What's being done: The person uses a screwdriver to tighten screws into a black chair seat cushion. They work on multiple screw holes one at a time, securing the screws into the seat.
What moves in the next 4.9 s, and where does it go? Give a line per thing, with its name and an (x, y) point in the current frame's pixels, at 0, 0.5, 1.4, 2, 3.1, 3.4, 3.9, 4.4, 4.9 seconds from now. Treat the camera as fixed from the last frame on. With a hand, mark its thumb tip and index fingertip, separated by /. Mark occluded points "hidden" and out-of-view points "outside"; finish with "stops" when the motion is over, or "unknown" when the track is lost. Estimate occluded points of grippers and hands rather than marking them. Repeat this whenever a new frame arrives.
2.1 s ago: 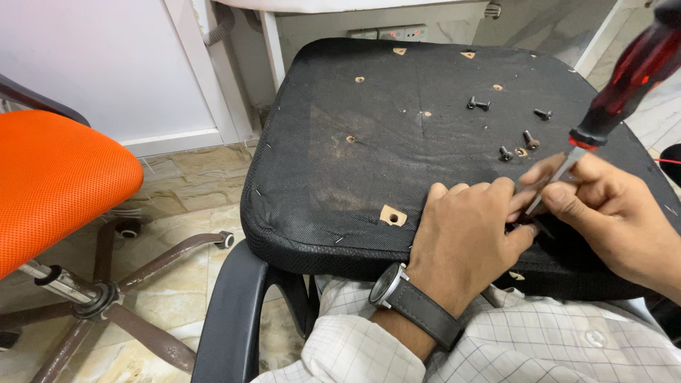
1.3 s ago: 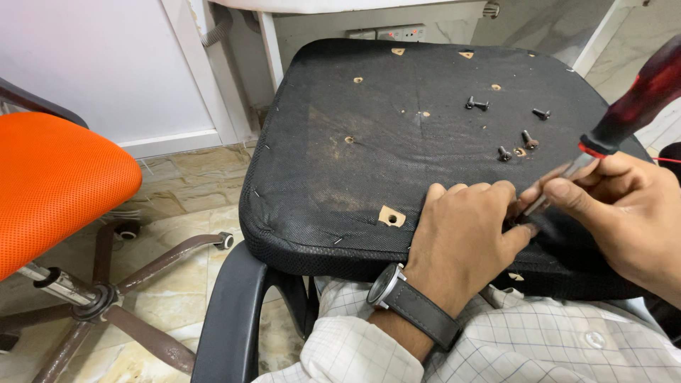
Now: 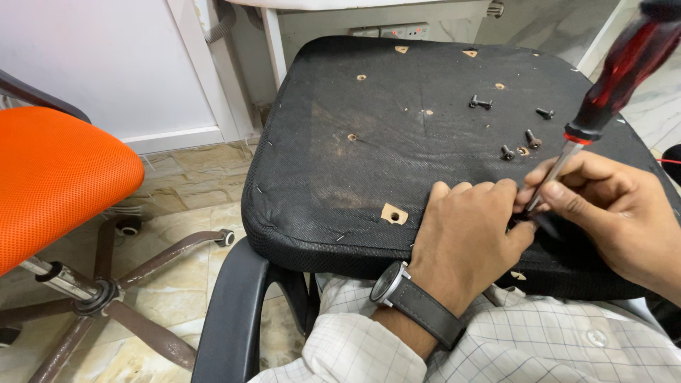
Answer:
red and black handled screwdriver: (585, 128) (627, 154) (630, 149) (630, 149) (611, 149) (602, 157) (598, 139) (583, 131) (592, 134)
right hand: (552, 190)/(541, 192) (569, 176)/(558, 178) (577, 174)/(566, 186) (587, 173)/(567, 190) (558, 183)/(547, 187) (555, 194)/(536, 200) (554, 181)/(551, 195) (549, 187)/(533, 188) (560, 187)/(543, 189)

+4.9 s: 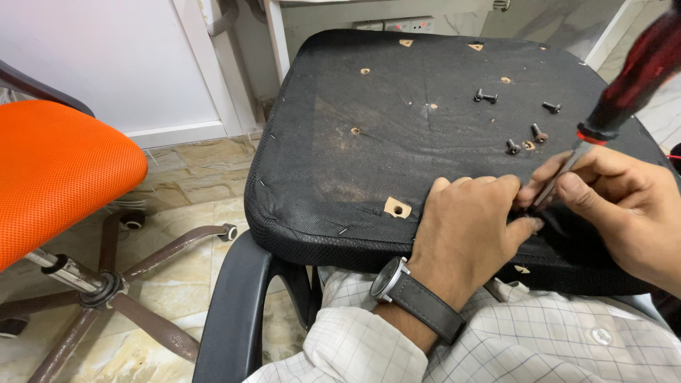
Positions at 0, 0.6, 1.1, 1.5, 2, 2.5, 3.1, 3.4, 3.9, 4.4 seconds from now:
red and black handled screwdriver: (600, 127) (603, 131) (587, 130) (601, 125) (608, 135) (607, 126) (615, 129) (597, 125) (612, 146) (603, 127)

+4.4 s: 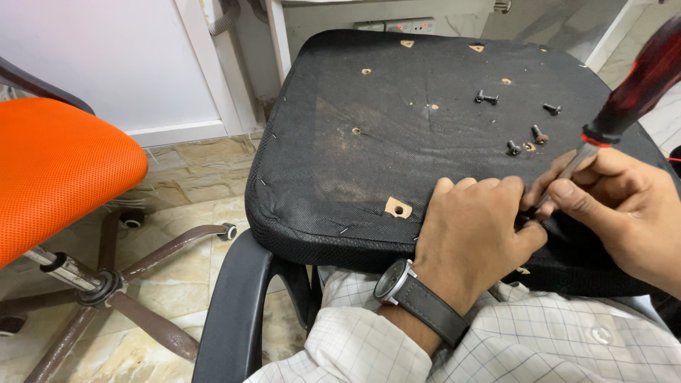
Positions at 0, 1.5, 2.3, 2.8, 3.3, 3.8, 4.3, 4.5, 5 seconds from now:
red and black handled screwdriver: (603, 130) (608, 134) (595, 127) (606, 128) (608, 134) (608, 146) (605, 130) (591, 130) (602, 123)
right hand: (558, 188)/(548, 185) (564, 180)/(548, 182) (562, 184)/(556, 184) (570, 178)/(548, 181) (565, 182)/(553, 187) (558, 194)/(543, 181) (566, 178)/(554, 185) (556, 188)/(551, 188) (562, 181)/(543, 169)

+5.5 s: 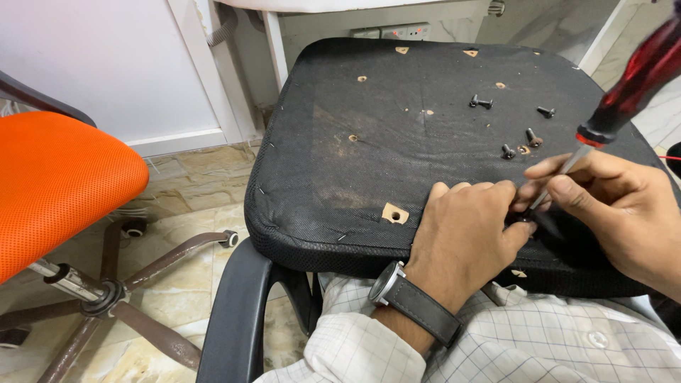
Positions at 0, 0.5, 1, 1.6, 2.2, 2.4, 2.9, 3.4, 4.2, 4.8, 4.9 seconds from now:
red and black handled screwdriver: (597, 130) (609, 125) (598, 126) (618, 141) (602, 150) (590, 154) (614, 123) (606, 132) (596, 128) (592, 127) (592, 140)
right hand: (554, 182)/(536, 175) (561, 175)/(559, 164) (558, 177)/(557, 183) (562, 183)/(556, 195) (554, 185)/(544, 186) (560, 183)/(546, 184) (576, 162)/(562, 165) (558, 179)/(550, 186) (555, 179)/(551, 175) (555, 183)/(548, 167) (547, 189)/(545, 168)

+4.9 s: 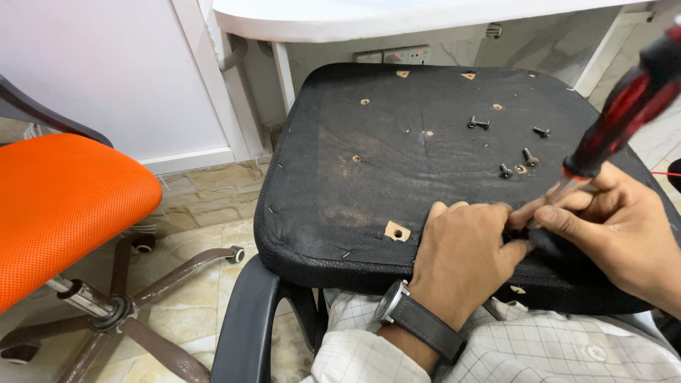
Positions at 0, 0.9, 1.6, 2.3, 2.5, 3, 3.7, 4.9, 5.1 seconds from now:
red and black handled screwdriver: (583, 164) (560, 141) (605, 157) (598, 158) (597, 163) (584, 156) (581, 159) (607, 151) (609, 151)
right hand: (543, 210)/(540, 190) (555, 198)/(545, 178) (565, 193)/(559, 183) (557, 198)/(551, 193) (548, 207)/(541, 210) (548, 205)/(544, 200) (551, 208)/(538, 215) (558, 202)/(557, 192) (558, 199)/(552, 192)

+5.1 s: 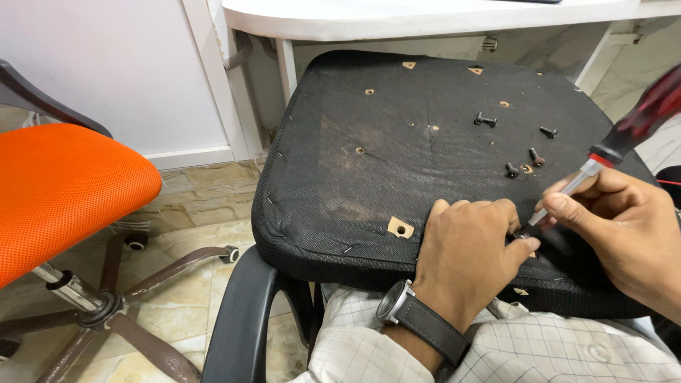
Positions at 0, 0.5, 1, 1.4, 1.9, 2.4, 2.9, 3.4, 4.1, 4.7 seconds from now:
red and black handled screwdriver: (608, 153) (597, 153) (610, 152) (605, 155) (620, 156) (641, 123) (650, 126) (638, 131) (634, 139) (589, 130)
black chair seat cushion: (454, 169) (454, 169) (454, 169) (454, 169) (454, 169) (454, 169) (454, 169) (454, 169) (464, 174) (493, 207)
left hand: (538, 247)/(512, 234) (545, 254)/(510, 240) (525, 242)/(511, 223) (539, 242)/(506, 222) (538, 240)/(508, 228) (500, 223)/(471, 233) (495, 261)/(450, 264) (455, 187)/(426, 240) (292, 115)/(303, 121) (347, 173)/(348, 179)
right hand: (556, 200)/(550, 193) (556, 203)/(550, 197) (564, 202)/(550, 190) (556, 196)/(540, 190) (565, 183)/(552, 183) (601, 151)/(595, 147) (613, 140)/(600, 150) (611, 142)/(585, 158) (610, 144)/(578, 165) (565, 145)/(541, 162)

